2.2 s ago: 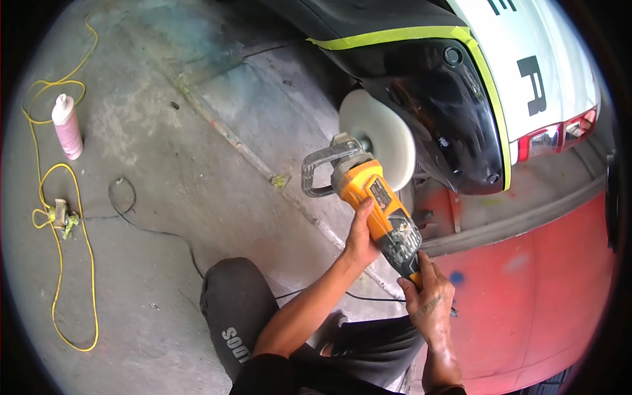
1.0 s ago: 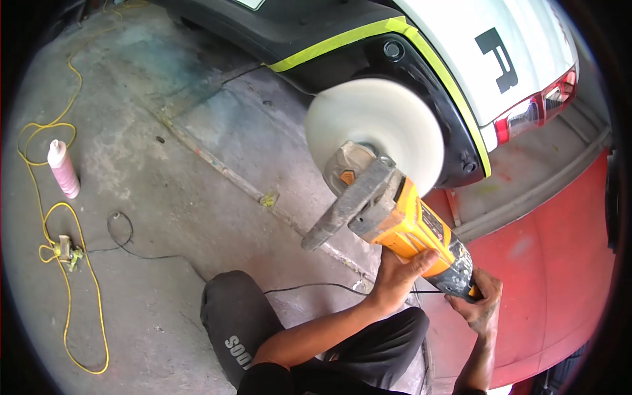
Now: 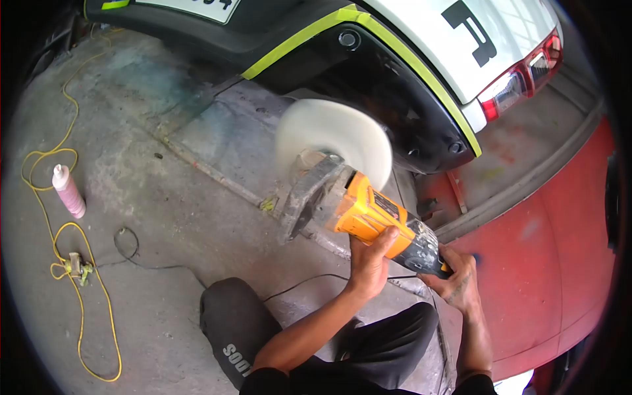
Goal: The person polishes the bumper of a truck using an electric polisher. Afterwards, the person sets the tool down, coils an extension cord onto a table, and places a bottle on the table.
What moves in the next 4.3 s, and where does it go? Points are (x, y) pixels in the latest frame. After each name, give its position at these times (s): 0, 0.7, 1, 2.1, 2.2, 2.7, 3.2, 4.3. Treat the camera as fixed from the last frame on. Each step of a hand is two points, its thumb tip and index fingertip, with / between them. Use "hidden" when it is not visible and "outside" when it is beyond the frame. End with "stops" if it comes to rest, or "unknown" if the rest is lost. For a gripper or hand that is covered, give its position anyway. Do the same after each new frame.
yellow electric polisher with white pad: (351, 197) (309, 187) (337, 196) (322, 191) (305, 185) (267, 172) (269, 177) (334, 184)
left hand: (394, 229)/(378, 205) (319, 204)/(334, 194) (353, 220)/(363, 210) (332, 213)/(348, 203) (319, 207)/(336, 196) unknown
right hand: (424, 278)/(438, 246) (371, 268)/(388, 236) (392, 280)/(410, 251) (376, 276)/(395, 244) (366, 271)/(385, 238) (329, 258)/(346, 223) (337, 266)/(357, 229) (372, 289)/(379, 271)

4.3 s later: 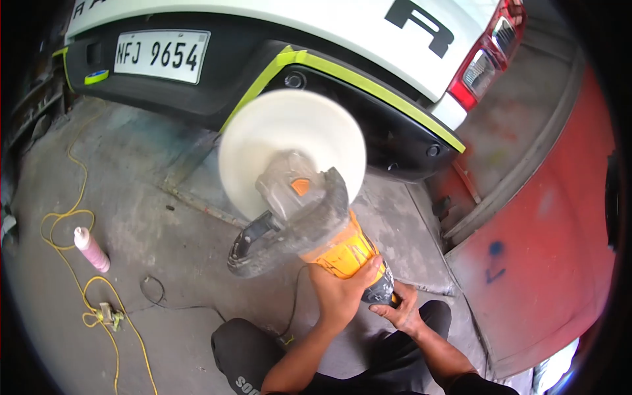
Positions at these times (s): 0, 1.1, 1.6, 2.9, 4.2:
yellow electric polisher with white pad: (314, 217) (328, 236) (382, 244) (332, 227) (305, 239)
left hand: (376, 254)/(360, 241) (404, 283)/(388, 261) (451, 297)/(430, 262) (414, 290)/(384, 257) (363, 279)/(355, 270)
right hand: (369, 307)/(378, 288) (346, 337)/(353, 319) (405, 354)/(410, 339) (358, 347)/(367, 334) (328, 310)/(335, 300)

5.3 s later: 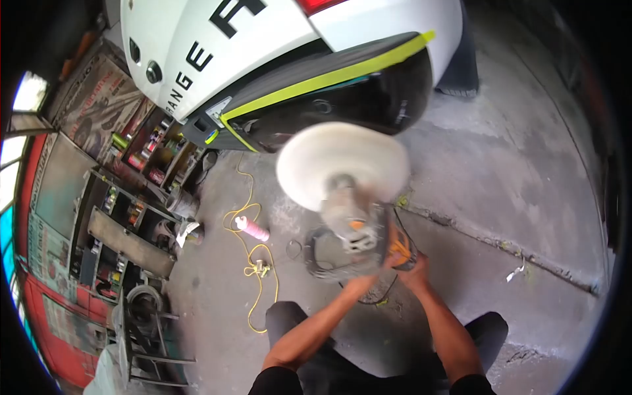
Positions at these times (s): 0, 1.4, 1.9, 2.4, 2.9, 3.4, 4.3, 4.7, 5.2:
yellow electric polisher with white pad: (357, 217) (311, 193) (367, 202) (341, 199) (416, 210) (425, 204) (386, 214) (316, 214) (365, 214)
left hand: (390, 256)/(384, 247) (338, 222)/(336, 218) (371, 253)/(354, 218) (349, 260)/(342, 230) (422, 276)/(405, 239) (434, 266)/(418, 234) (383, 262)/(373, 228) (323, 249)/(308, 225) (361, 252)/(349, 217)
right hand: (393, 255)/(400, 243) (352, 232)/(354, 224) (349, 252)/(353, 245) (326, 260)/(333, 249) (384, 290)/(386, 277) (394, 286)/(395, 275) (336, 276)/(335, 271) (280, 276)/(281, 275) (311, 270)/(308, 264)

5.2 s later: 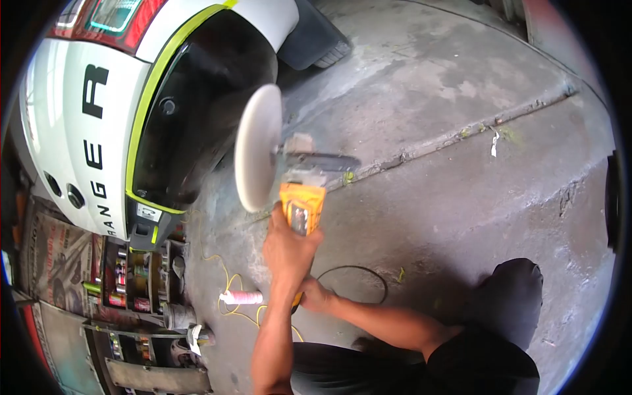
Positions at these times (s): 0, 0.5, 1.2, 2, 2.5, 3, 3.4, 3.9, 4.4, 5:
yellow electric polisher with white pad: (296, 193) (255, 225) (252, 230) (264, 216) (239, 248) (282, 204) (315, 169) (336, 137) (308, 149) (277, 148)
left hand: (315, 228)/(278, 203) (276, 255)/(247, 239) (274, 256)/(246, 243) (287, 249)/(257, 230) (262, 267)/(242, 258) (308, 240)/(279, 222) (348, 204)/(312, 188) (378, 168)/(340, 154) (384, 183)/(363, 163) (360, 193)/(335, 160)
right hand: (290, 287)/(284, 284) (261, 309)/(258, 310) (265, 310)/(265, 310) (270, 302)/(270, 301) (266, 317)/(265, 314) (294, 293)/(290, 285) (331, 268)/(322, 260) (367, 234)/(362, 229) (390, 224)/(391, 212) (385, 231)/(389, 219)

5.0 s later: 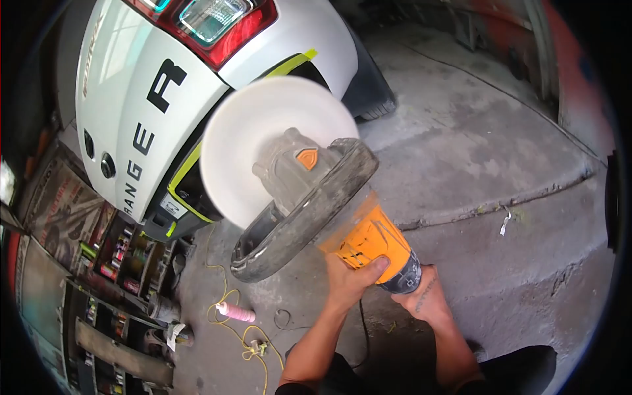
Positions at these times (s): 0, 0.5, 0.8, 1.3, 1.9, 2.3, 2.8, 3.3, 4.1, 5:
yellow electric polisher with white pad: (326, 202) (331, 191) (378, 164) (392, 148) (318, 223) (228, 248) (231, 240) (305, 230) (270, 234) (257, 239)
left hand: (383, 256)/(369, 225) (401, 242)/(371, 212) (439, 199)/(394, 178) (434, 182)/(399, 174) (351, 276)/(335, 254) (259, 283)/(260, 261) (266, 288)/(258, 260) (312, 284)/(306, 266) (291, 280)/(286, 266) (280, 283)/(271, 265)
right hand: (392, 287)/(397, 277) (402, 284)/(405, 274) (427, 269)/(420, 255) (418, 261)/(410, 252) (337, 304)/(337, 295) (288, 303)/(292, 295) (281, 311)/(285, 308) (307, 302)/(310, 300) (300, 294)/(303, 292) (291, 301)/(293, 299)

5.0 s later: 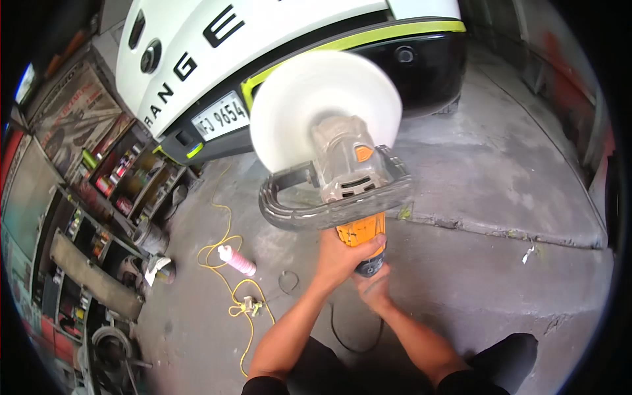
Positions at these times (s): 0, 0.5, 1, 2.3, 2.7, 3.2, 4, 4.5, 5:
yellow electric polisher with white pad: (348, 178) (291, 203) (312, 198) (344, 199) (417, 188) (424, 193) (314, 215) (389, 204) (457, 192)
left hand: (379, 235)/(367, 212) (317, 216)/(314, 201) (347, 219)/(341, 203) (381, 235)/(360, 219) (434, 234)/(413, 207) (424, 223)/(414, 200) (326, 238)/(305, 220) (396, 237)/(381, 214) (467, 232)/(446, 205)
right hand: (354, 263)/(355, 261) (360, 246)/(366, 236) (375, 248)/(380, 237) (354, 261)/(357, 255) (379, 252)/(384, 239) (373, 264)/(362, 260) (296, 284)/(295, 288) (342, 283)/(331, 278) (413, 277)/(411, 270)

